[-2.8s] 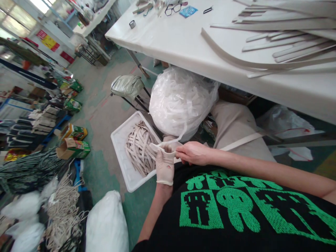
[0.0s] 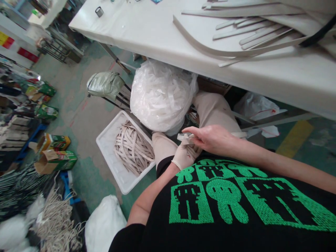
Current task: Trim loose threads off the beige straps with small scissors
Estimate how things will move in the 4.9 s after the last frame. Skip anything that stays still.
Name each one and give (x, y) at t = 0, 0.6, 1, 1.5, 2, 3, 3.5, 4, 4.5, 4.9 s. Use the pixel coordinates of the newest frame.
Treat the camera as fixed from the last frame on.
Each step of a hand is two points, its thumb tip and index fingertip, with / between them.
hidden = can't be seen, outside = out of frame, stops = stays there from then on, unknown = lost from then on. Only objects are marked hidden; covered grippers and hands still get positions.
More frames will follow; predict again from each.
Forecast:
beige strap: (234, 135) (196, 140) (195, 139) (236, 135) (186, 137) (191, 138) (186, 137) (216, 143) (195, 156) (199, 155)
translucent plastic sleeve: (184, 137) (182, 131) (189, 137) (185, 137) (184, 137) (183, 136) (183, 135) (216, 143) (195, 156) (199, 155)
right hand: (195, 137)/(186, 131) (199, 137)/(192, 135) (197, 136)/(188, 129) (194, 135)/(186, 129) (192, 135)/(185, 129) (196, 141)/(190, 140) (189, 138)/(186, 140) unknown

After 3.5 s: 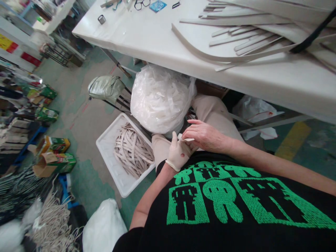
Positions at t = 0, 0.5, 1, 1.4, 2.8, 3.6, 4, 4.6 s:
beige strap: (185, 139) (214, 145) (193, 157) (197, 156) (187, 135) (196, 148) (146, 148) (139, 147)
translucent plastic sleeve: (181, 137) (214, 145) (193, 157) (197, 156) (187, 135) (196, 148) (146, 148) (139, 147)
left hand: (175, 132)/(189, 136) (158, 134)/(163, 129) unknown

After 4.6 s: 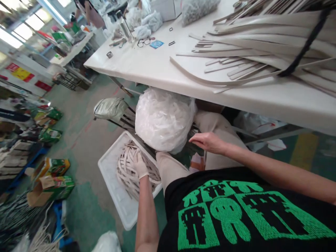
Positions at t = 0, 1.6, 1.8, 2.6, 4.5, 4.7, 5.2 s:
beige strap: (227, 83) (227, 83) (227, 83) (227, 83) (212, 85) (217, 97) (251, 158)
translucent plastic sleeve: hidden (189, 152) (183, 145) (186, 141) (181, 151) (184, 145) (186, 129)
left hand: (140, 153)/(141, 150) (183, 148)/(184, 150) unknown
right hand: (193, 144)/(189, 145) (185, 146)/(182, 151) (177, 144)/(175, 147) (181, 120)/(182, 125) (217, 82)/(213, 85) (216, 97)/(215, 99) (249, 159)/(252, 164)

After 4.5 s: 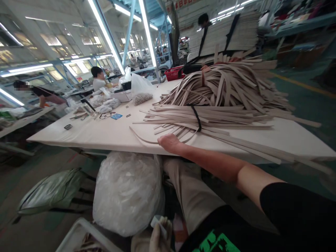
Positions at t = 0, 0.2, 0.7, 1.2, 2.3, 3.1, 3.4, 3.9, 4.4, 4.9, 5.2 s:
beige strap: (160, 143) (165, 154) (209, 202) (206, 213) (183, 220) (176, 218) (174, 214) (163, 217) (162, 218) (180, 201) (167, 212)
translucent plastic sleeve: (156, 221) (156, 211) (152, 191) (150, 207) (145, 222) (149, 224) (149, 225) (153, 222) (155, 221) (157, 217) (154, 217)
left hand: (158, 224)/(161, 222) (159, 212)/(161, 204) (152, 189)/(154, 183) (153, 202)/(155, 199) (142, 224)/(144, 215) (154, 220)/(155, 211) (153, 223)/(155, 214) (157, 220)/(158, 209) (158, 219)/(159, 211) (157, 218)/(158, 210) (153, 219)/(154, 211)
right hand: (162, 142)/(161, 144) (164, 155)/(165, 155) (209, 202)/(214, 207) (205, 219)/(203, 218) (176, 224)/(183, 229) (171, 221)/(177, 224) (170, 215)/(164, 210) (168, 210)/(159, 205) (167, 211)/(159, 206) (166, 209)/(159, 204) (168, 216)/(161, 208)

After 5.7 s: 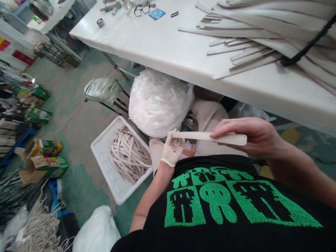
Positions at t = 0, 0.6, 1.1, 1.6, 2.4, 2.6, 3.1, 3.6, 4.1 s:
beige strap: (194, 135) (182, 136) (198, 137) (190, 156) (206, 163) (206, 164) (199, 163) (188, 139) (188, 140)
translucent plastic sleeve: (174, 134) (180, 135) (198, 137) (190, 156) (206, 163) (206, 164) (199, 163) (188, 139) (188, 140)
left hand: (170, 134)/(175, 129) (183, 136)/(187, 135) (177, 135)/(193, 136) (172, 130)/(180, 129) (209, 150)/(210, 151) (206, 149)/(208, 153) (195, 146)/(201, 153) (191, 133)/(192, 135) (193, 144)/(198, 143)
right hand: (218, 144)/(212, 142) (192, 140)/(188, 142) (213, 122)/(208, 129) (221, 130)/(213, 136) (189, 99)/(186, 100) (188, 94)/(186, 97) (199, 88)/(190, 92) (178, 132)/(171, 135) (200, 105)/(195, 105)

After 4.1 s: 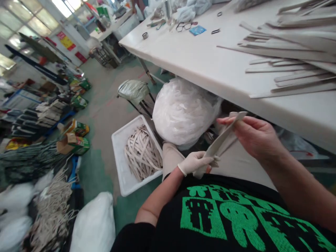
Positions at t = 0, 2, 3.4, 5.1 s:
translucent plastic sleeve: hidden hidden (185, 131) (197, 143)
left hand: (214, 158)/(218, 159) (162, 127)/(157, 121) (180, 132)/(186, 128) (179, 157)/(182, 145)
right hand: (233, 121)/(226, 120) (234, 131)/(229, 128) (233, 128)/(228, 127) (187, 122)/(185, 122)

